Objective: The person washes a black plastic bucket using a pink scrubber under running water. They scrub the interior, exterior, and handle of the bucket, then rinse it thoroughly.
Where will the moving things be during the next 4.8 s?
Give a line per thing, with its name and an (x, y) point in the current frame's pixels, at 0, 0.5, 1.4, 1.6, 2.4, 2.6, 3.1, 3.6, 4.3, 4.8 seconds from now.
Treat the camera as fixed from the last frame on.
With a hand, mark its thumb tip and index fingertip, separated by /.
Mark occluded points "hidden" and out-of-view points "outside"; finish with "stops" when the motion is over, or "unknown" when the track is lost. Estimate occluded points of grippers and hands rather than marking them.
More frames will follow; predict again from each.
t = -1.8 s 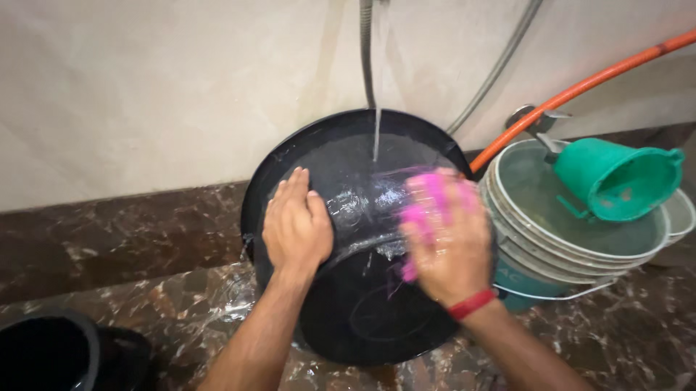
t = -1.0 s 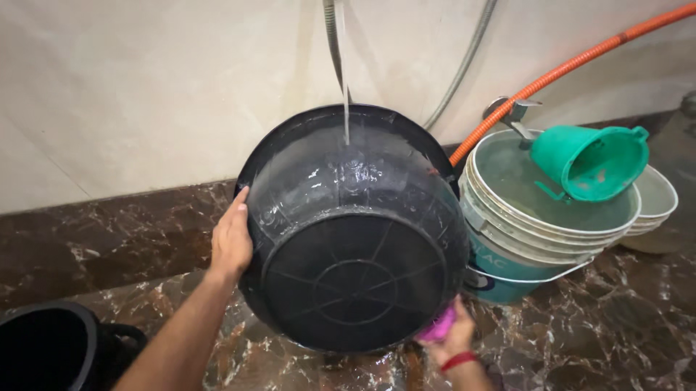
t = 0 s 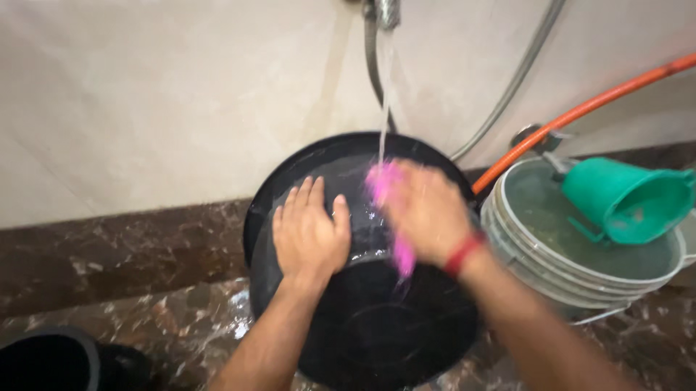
large black plastic basin: (364, 261) (365, 255) (371, 247) (369, 245) (363, 245) (361, 247) (366, 246) (376, 247) (381, 246) (370, 252)
pink scrubber: (391, 201) (401, 189) (364, 195) (368, 177) (372, 181) (385, 212) (412, 224) (451, 368) (504, 275) (361, 205)
left hand: (340, 199)/(315, 177) (333, 203)/(317, 176) (334, 195)/(320, 171) (333, 194)/(318, 170) (334, 200)/(318, 175) (331, 202)/(315, 177) (335, 200)/(319, 175) (335, 188)/(321, 169) (300, 210)/(285, 188) (326, 191)/(314, 170)
right hand: (382, 202)/(375, 178) (385, 181)/(377, 160) (355, 207)/(349, 175) (360, 174)/(362, 157) (370, 189)/(370, 163) (372, 233)/(372, 190) (396, 245)/(403, 197) (457, 339)/(426, 322) (501, 262)/(514, 238) (354, 236)/(346, 195)

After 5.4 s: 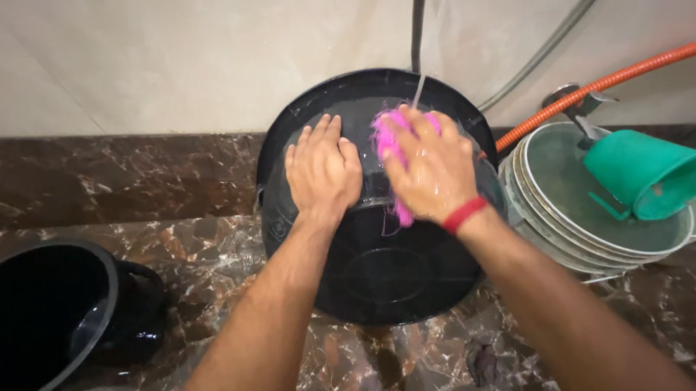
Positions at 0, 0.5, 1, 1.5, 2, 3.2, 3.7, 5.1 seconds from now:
large black plastic basin: (381, 198) (381, 195) (383, 209) (390, 214) (387, 215) (398, 207) (390, 206) (381, 219)
pink scrubber: (399, 147) (387, 147) (377, 142) (385, 141) (375, 133) (509, 283) (504, 282) (386, 163)
left hand: (343, 141)/(334, 117) (341, 133)/(333, 110) (343, 135)/(334, 111) (346, 143)/(339, 115) (347, 147)/(340, 120) (348, 129)/(347, 106) (273, 151)/(280, 131) (341, 143)/(322, 124)
right hand: (391, 157)/(388, 122) (373, 163)/(373, 122) (365, 153)/(366, 118) (377, 150)/(376, 118) (367, 130)/(367, 117) (502, 266)/(486, 254) (506, 277)/(492, 266) (374, 204)/(368, 146)

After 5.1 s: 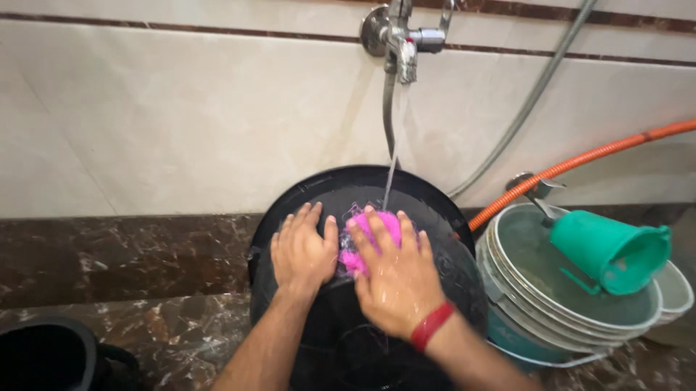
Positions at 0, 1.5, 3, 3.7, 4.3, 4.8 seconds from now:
large black plastic basin: (368, 287) (372, 284) (383, 278) (382, 280) (384, 288) (370, 282)
pink scrubber: (370, 236) (381, 190) (449, 236) (469, 383) (496, 316) (365, 201)
left hand: (330, 217)/(314, 199) (331, 221)/(328, 208) (329, 218)/(328, 206) (341, 224)/(337, 205) (266, 250)/(268, 239) (352, 217)/(334, 199)
right hand: (359, 273)/(354, 221) (367, 183)/(369, 187) (443, 219)/(443, 211) (473, 350)/(450, 342) (502, 301)/(496, 292) (359, 196)/(366, 193)

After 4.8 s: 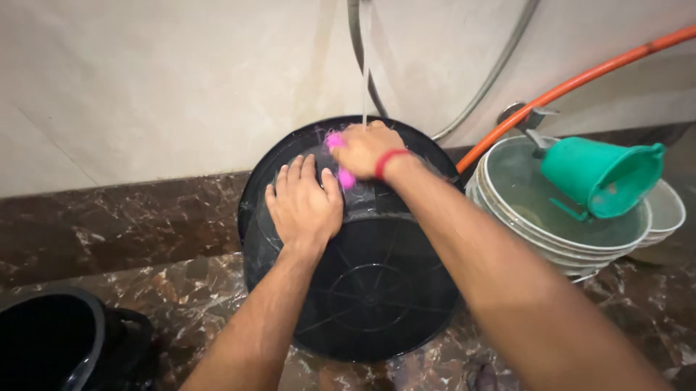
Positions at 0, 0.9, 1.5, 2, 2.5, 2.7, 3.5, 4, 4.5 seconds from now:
large black plastic basin: (352, 237) (355, 240) (357, 238) (353, 235) (353, 237) (353, 232) (364, 239) (361, 237) (369, 239)
pink scrubber: (341, 155) (345, 151) (349, 145) (356, 170) (351, 185) (326, 151) (363, 195) (370, 159) (483, 259)
right hand: (333, 151)/(343, 147) (340, 156)/(342, 156) (341, 144)/(353, 146) (354, 170)/(365, 163) (340, 192)/(336, 163) (319, 157)/(329, 149) (350, 221)/(348, 179) (373, 156)/(372, 144) (488, 252)/(496, 228)

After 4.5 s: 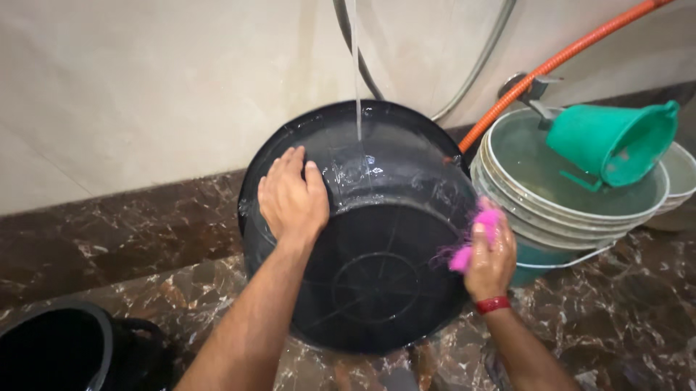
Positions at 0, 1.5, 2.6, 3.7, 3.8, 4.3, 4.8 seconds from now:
large black plastic basin: (361, 225) (353, 232) (350, 226) (349, 220) (346, 222) (350, 223) (355, 221)
pink scrubber: (477, 235) (364, 166) (362, 168) (358, 168) (349, 151) (365, 172) (404, 132)
left hand: (309, 164)/(299, 148) (323, 171)/(322, 152) (322, 162)/(317, 142) (319, 159)/(315, 140) (318, 160)/(315, 142) (319, 160)/(313, 142) (314, 152)/(311, 134)
right hand: (482, 226)/(488, 202) (359, 171)/(364, 150) (350, 191)/(348, 148) (346, 185)/(341, 143) (352, 149)/(361, 142) (351, 200)/(349, 147) (403, 126)/(404, 127)

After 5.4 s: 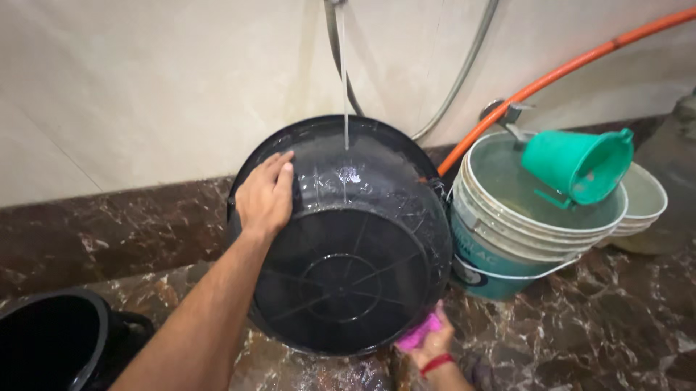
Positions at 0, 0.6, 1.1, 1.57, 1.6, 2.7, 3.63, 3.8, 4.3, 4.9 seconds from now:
large black plastic basin: (340, 235) (348, 234) (331, 228) (323, 224) (326, 226) (323, 226) (334, 224) (333, 224) (339, 225) (340, 227)
pink scrubber: (420, 331) (423, 215) (310, 172) (314, 149) (312, 160) (309, 170) (328, 136) (340, 166) (341, 169) (329, 174)
left hand: (286, 166)/(289, 153) (263, 200)/(254, 187) (284, 176)/(275, 160) (279, 176)/(269, 162) (278, 177)/(269, 163) (280, 175)/(271, 161) (282, 172)/(274, 159) (283, 172)/(275, 159) (285, 175)/(279, 161) (287, 175)/(281, 162)
right hand: (441, 301)/(416, 294) (417, 210)/(424, 178) (299, 177)/(300, 159) (312, 152)/(318, 145) (306, 160)/(310, 149) (309, 178)/(311, 160) (317, 142)/(316, 137) (330, 165)/(319, 149) (335, 170)/(339, 151) (326, 178)/(331, 159)

